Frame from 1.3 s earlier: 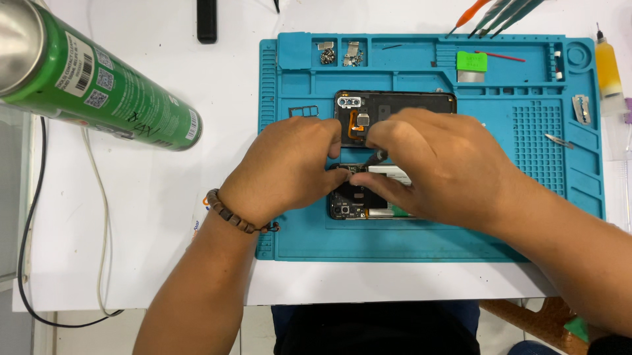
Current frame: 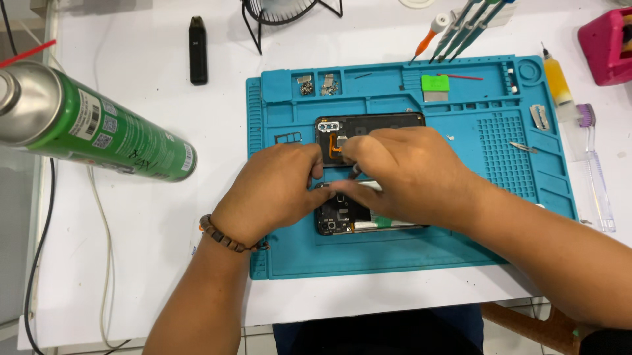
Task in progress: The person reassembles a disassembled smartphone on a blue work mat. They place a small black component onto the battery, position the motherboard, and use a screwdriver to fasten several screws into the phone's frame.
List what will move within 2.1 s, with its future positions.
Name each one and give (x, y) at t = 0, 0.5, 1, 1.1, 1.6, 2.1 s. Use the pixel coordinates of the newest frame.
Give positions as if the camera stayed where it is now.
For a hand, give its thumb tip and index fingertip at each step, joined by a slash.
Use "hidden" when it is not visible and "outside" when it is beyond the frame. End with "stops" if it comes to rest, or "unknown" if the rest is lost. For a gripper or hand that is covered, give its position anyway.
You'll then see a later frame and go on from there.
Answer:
left hand: (329, 191)/(314, 181) (330, 192)/(314, 181) (325, 191)/(316, 178) (326, 191)/(317, 180) (335, 152)/(328, 150) (338, 150)/(343, 141)
right hand: (336, 185)/(351, 151) (351, 181)/(349, 157) (346, 171)/(347, 154) (362, 161)/(362, 143) (396, 229)/(396, 171) (407, 228)/(418, 183)

